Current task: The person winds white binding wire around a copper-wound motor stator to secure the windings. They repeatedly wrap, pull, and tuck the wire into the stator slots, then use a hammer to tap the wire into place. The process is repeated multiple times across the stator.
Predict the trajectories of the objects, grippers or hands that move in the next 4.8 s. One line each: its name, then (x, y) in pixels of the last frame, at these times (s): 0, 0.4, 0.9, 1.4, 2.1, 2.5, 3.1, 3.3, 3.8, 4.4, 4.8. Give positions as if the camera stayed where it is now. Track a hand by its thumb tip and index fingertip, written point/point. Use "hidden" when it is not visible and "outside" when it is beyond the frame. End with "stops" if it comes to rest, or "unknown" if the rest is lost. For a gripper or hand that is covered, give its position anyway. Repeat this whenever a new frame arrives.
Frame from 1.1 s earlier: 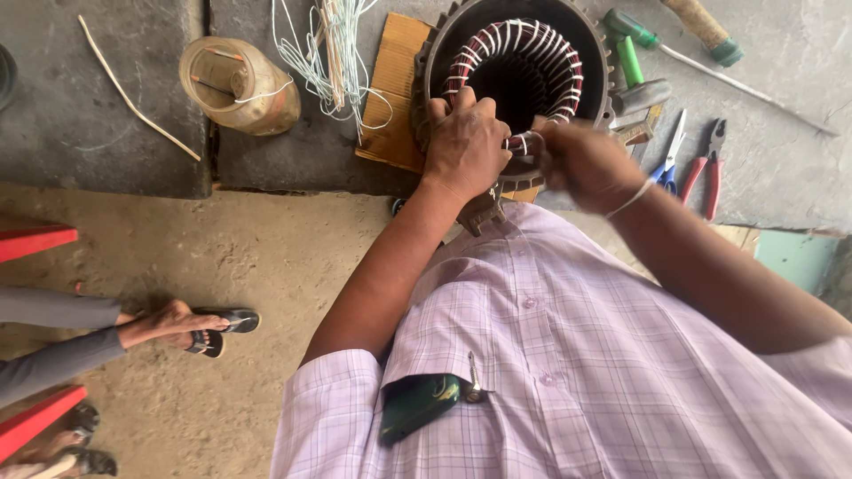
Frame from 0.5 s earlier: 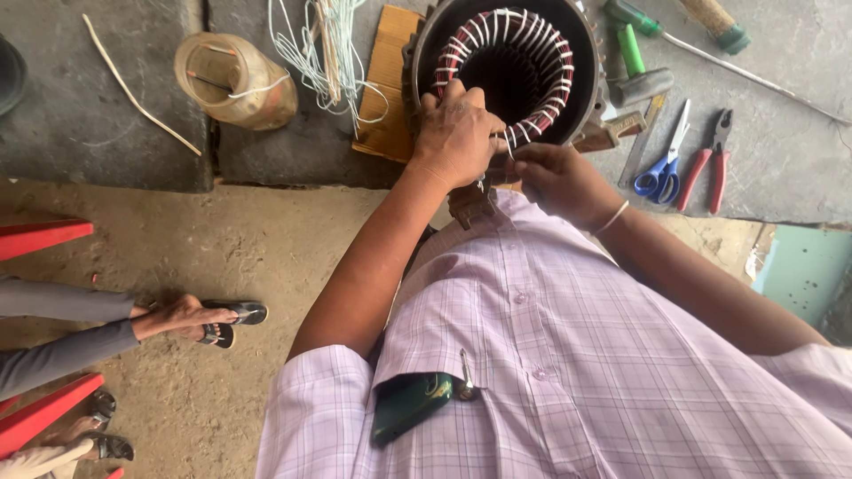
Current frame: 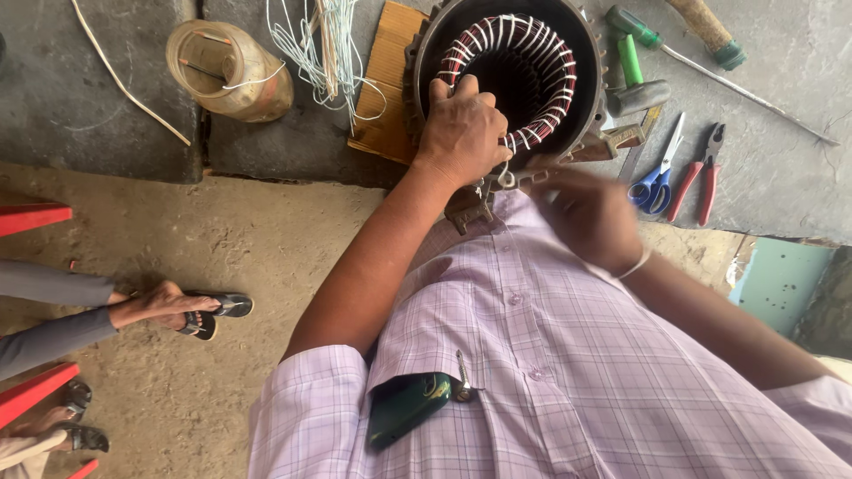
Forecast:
green-handled hammer: (635, 82) (635, 82) (635, 82) (635, 82) (635, 82) (649, 93) (552, 155) (567, 168) (607, 158) (618, 52) (564, 64)
white binding wire: (510, 149) (514, 142) (514, 142) (519, 152) (494, 142) (500, 141) (533, 132) (538, 133) (525, 134) (514, 154) (527, 162)
left hand: (509, 156)/(492, 142) (512, 153)/(493, 119) (513, 154)/(495, 85) (515, 156)/(506, 103) (480, 116)/(484, 123) (484, 114)/(466, 116) (522, 86)/(506, 99) (532, 85)/(509, 104) (521, 81)/(507, 89) (534, 168)/(540, 172) (547, 205)/(550, 184)
right hand: (538, 180)/(533, 180) (517, 127)/(531, 127) (517, 138)/(535, 135) (539, 134)/(539, 123) (644, 78)/(616, 68) (648, 89)/(643, 80) (580, 200)/(585, 190) (593, 188)/(575, 162) (596, 190)/(604, 194) (604, 93)/(611, 96) (599, 96)/(602, 92)

